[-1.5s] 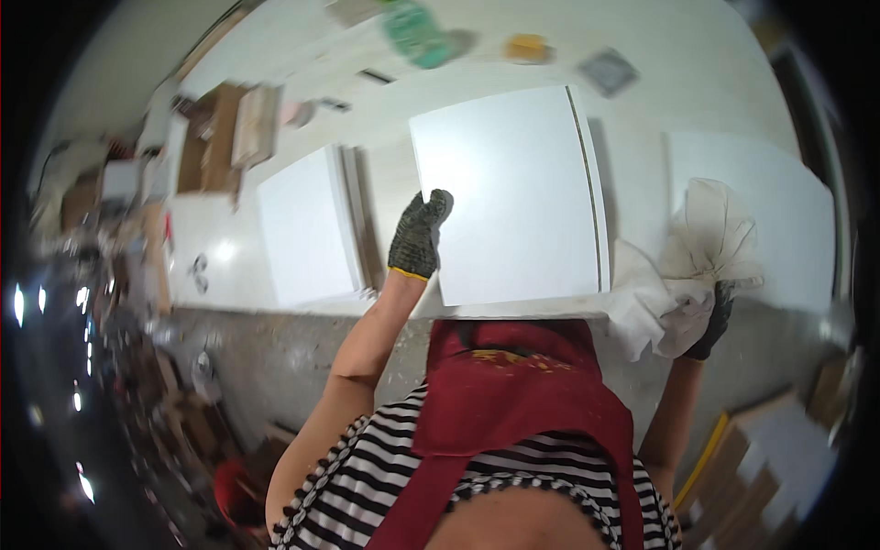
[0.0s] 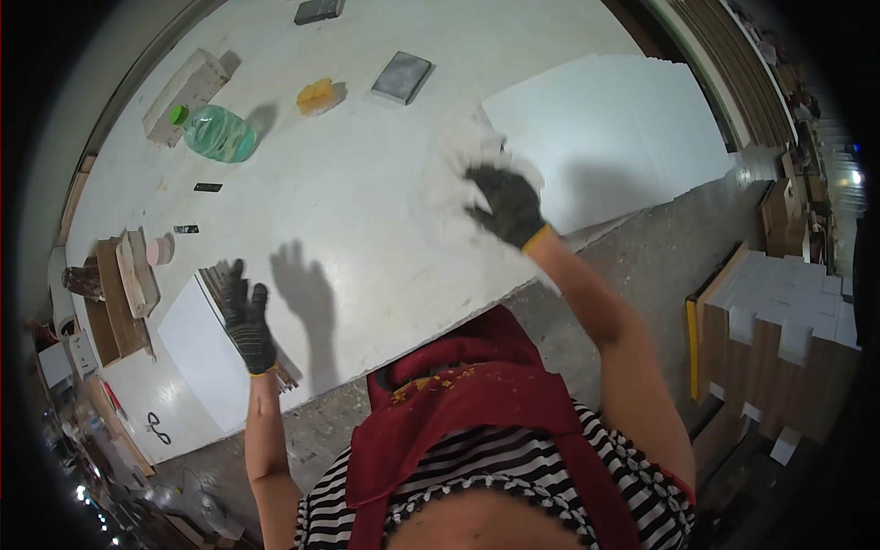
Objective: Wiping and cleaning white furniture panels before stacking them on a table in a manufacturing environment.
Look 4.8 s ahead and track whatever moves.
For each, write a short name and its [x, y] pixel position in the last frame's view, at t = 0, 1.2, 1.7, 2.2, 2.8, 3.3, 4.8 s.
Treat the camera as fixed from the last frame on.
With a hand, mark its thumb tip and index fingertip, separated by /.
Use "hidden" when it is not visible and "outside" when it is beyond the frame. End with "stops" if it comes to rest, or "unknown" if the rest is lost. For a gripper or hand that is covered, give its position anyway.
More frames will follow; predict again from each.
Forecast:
white wiping cloth: [474, 172] [639, 253] [410, 208] [534, 209] [493, 193] [492, 197] [399, 216]
yellow sponge: [318, 96] [318, 96] [318, 96] [318, 96] [318, 96] [318, 96] [205, 248]
white grooved panel: [605, 137] [513, 148] [426, 198] [371, 234] [214, 355] [218, 353] [204, 351]
left hand: [260, 287]/[236, 263] [371, 177]/[434, 152] [364, 236]/[381, 225] [329, 273]/[330, 261] [204, 399]/[200, 386] [204, 391]/[190, 384] [248, 322]/[212, 300]
right hand: [477, 210]/[476, 175] [625, 182]/[618, 159] [384, 242]/[385, 207] [537, 212]/[546, 187] [511, 208]/[516, 177] [510, 210]/[516, 177] [213, 253]/[211, 232]

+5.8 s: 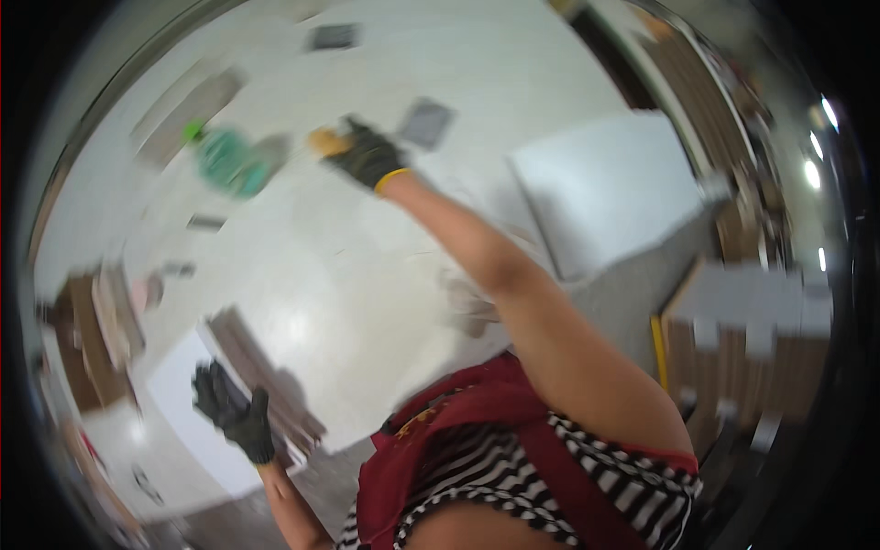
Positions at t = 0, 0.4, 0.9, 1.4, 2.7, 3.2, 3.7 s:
white wiping cloth: [474, 291] [506, 286] [581, 217] [663, 249] [485, 286] [439, 237] [476, 287]
white grooved panel: [605, 186] [605, 186] [605, 186] [605, 186] [423, 261] [408, 298] [410, 297]
left hand: [259, 386]/[218, 361] [252, 375]/[212, 352] [227, 370]/[204, 352] [481, 270]/[476, 246] [369, 260]/[394, 239] [349, 313]/[356, 300] [353, 312]/[355, 302]
right hand: [334, 157]/[353, 120] [488, 311]/[483, 277] [538, 209]/[548, 178] [655, 240]/[667, 225] [456, 308]/[458, 264] [387, 253]/[390, 211] [486, 259]/[479, 238]

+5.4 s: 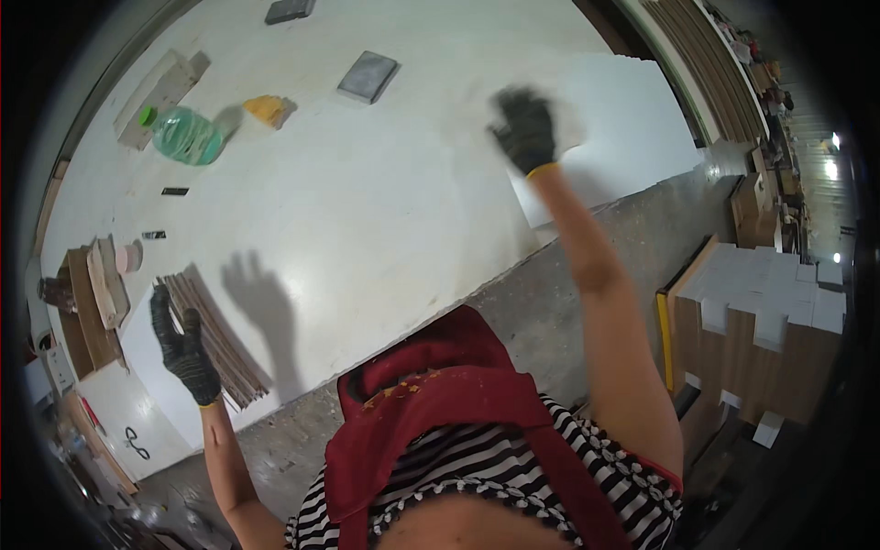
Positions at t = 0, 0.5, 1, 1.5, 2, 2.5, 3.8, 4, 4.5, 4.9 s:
white wiping cloth: [502, 135] [601, 142] [610, 199] [588, 238] [439, 171] [486, 262] [326, 285] stops
yellow sponge: [265, 110] [265, 110] [265, 110] [265, 110] [265, 110] [265, 110] [265, 110] [265, 110] [260, 112] [146, 267]
white grooved panel: [598, 133] [598, 133] [598, 133] [531, 121] [426, 192] [427, 187] [198, 362] [192, 366] [185, 362] [200, 360]
left hand: [188, 317]/[160, 298] [404, 223]/[398, 192] [485, 168]/[492, 165] [493, 166]/[495, 167] [340, 208]/[377, 194] [389, 213]/[389, 201] [156, 407]/[157, 394] [157, 404]/[155, 390] [147, 317]/[131, 302] [160, 300]/[143, 287]
right hand: [504, 127]/[515, 96] [612, 135]/[628, 113] [615, 204]/[638, 190] [620, 227]/[623, 210] [413, 144]/[427, 105] [510, 246]/[500, 227] [347, 159]/[334, 132] [299, 137]/[293, 103] [261, 118]/[267, 102] [159, 263]/[151, 251]

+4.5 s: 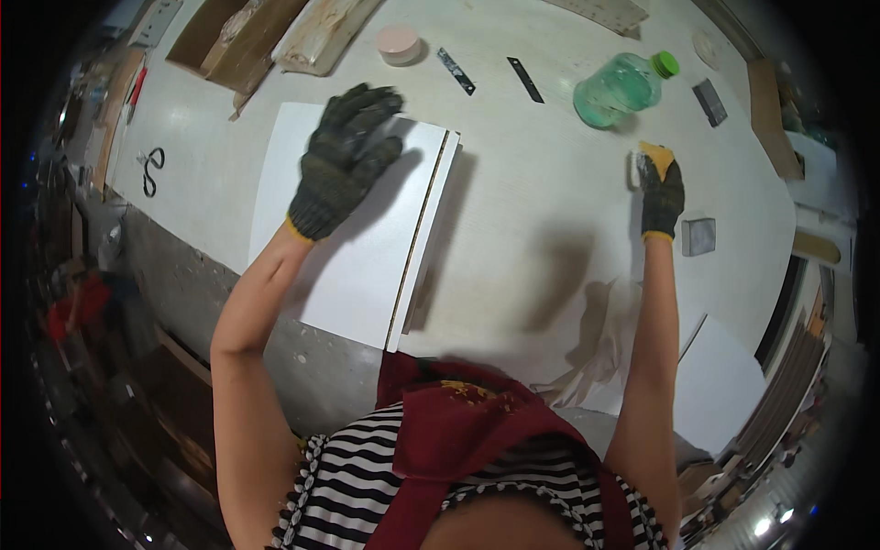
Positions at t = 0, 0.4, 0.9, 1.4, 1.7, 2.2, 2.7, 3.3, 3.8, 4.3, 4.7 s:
yellow sponge: [653, 161] [466, 117] [472, 134] [475, 149] [461, 149] [471, 152] [487, 173] [460, 230] [408, 374] [410, 389] [610, 254]
left hand: [389, 146]/[393, 108] [423, 152]/[418, 113] [420, 153]/[421, 110] [422, 154]/[420, 111] [422, 153]/[419, 110] [422, 152]/[419, 109] [418, 154]/[418, 110] [424, 149]/[416, 111] [426, 142]/[419, 105] [433, 142]/[429, 110] [427, 137]/[421, 102]
right hand: [641, 156]/[651, 148] [472, 129]/[478, 105] [474, 138]/[475, 125] [487, 154]/[475, 125] [481, 149]/[466, 118] [487, 152]/[468, 128] [501, 171]/[481, 146] [482, 234]/[478, 195] [428, 368]/[410, 353] [434, 360]/[416, 356] [606, 252]/[627, 226]

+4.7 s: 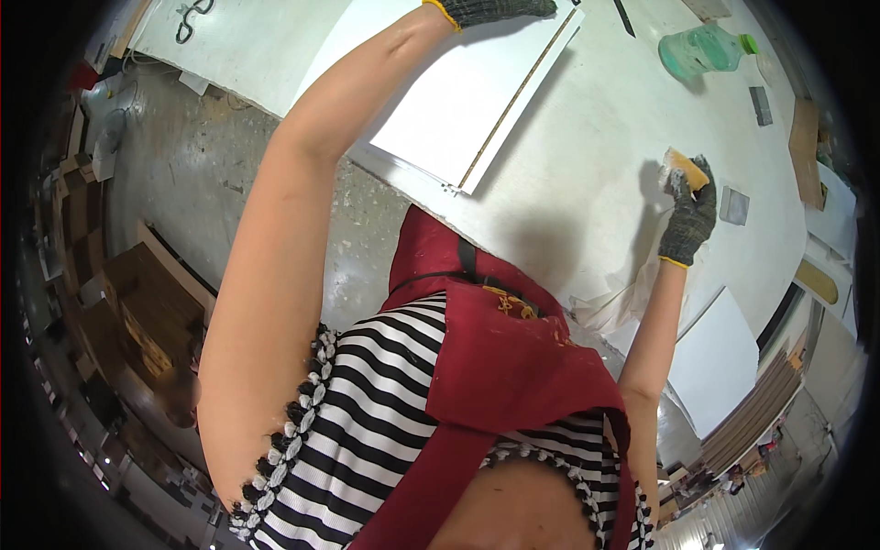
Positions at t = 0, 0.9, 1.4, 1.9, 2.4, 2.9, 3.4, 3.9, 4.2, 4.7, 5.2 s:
white wiping cloth: [622, 296] [622, 296] [622, 296] [622, 296] [622, 296] [622, 296] [622, 296] [751, 405] [765, 425] [721, 434] [709, 429]
yellow sponge: [686, 169] [467, 247] [488, 245] [618, 61] [622, 117] [519, 252] [704, 154] [716, 165] stops
left hand: [549, 12]/outside outside [491, 40]/[496, 6] [478, 31]/[495, 7] [479, 33]/[493, 4] [475, 33]/[491, 6] [445, 23]/[472, 2] [640, 204]/[651, 183] [665, 291]/[671, 278] [685, 316]/[688, 305] [686, 324]/[687, 314]
right hand: [675, 174]/[695, 159] [477, 250]/[465, 230] [497, 230]/[495, 212] [586, 62]/[603, 44] [597, 118]/[608, 95] [507, 234]/[503, 212] [687, 142]/[702, 147] [701, 341]/[721, 343] [734, 323]/[749, 327] [683, 410]/[699, 412] [682, 416]/[689, 410]

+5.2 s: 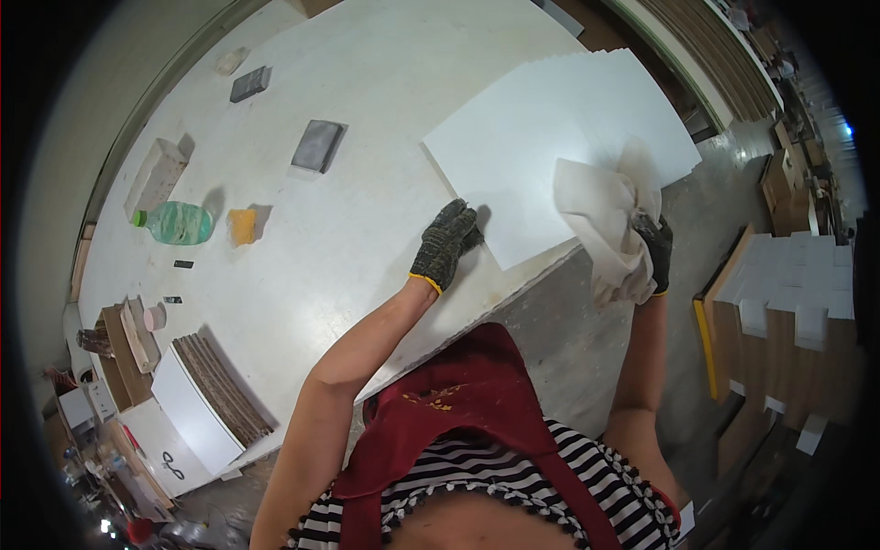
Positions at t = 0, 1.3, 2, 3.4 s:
white wiping cloth: [608, 227] [458, 198] [517, 257] [559, 100]
white grooved panel: [550, 151] [402, 249] [354, 272] [193, 408]
left hand: [466, 216]/[466, 203] [344, 246]/[366, 239] [307, 315]/[308, 297] [163, 395]/[147, 386]
right hand: [631, 222]/[632, 201] [436, 198]/[431, 178] [518, 286]/[516, 266] [544, 107]/[573, 85]

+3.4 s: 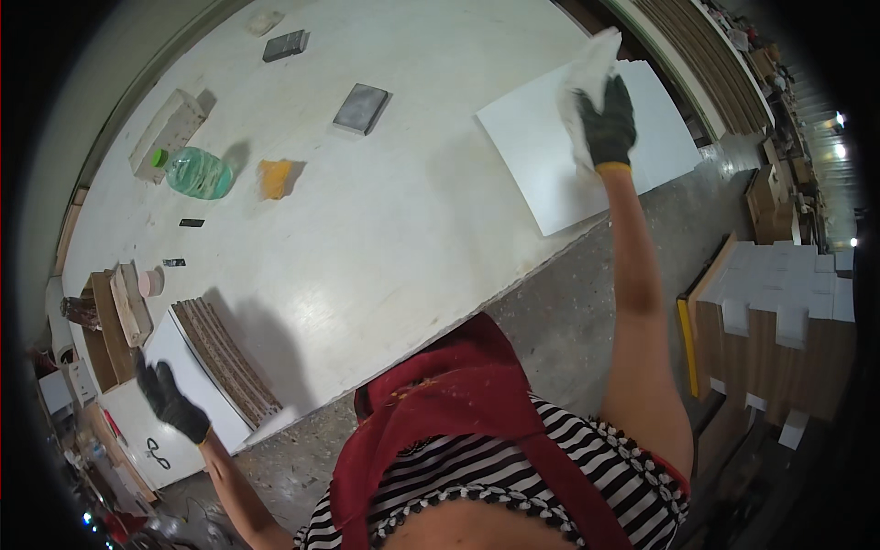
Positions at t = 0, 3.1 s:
white wiping cloth: [584, 96] [412, 137]
white grooved panel: [577, 144] [425, 229]
left hand: [161, 365]/[141, 355] [415, 276]/[407, 245]
right hand: [577, 99]/[601, 84] [418, 145]/[411, 119]

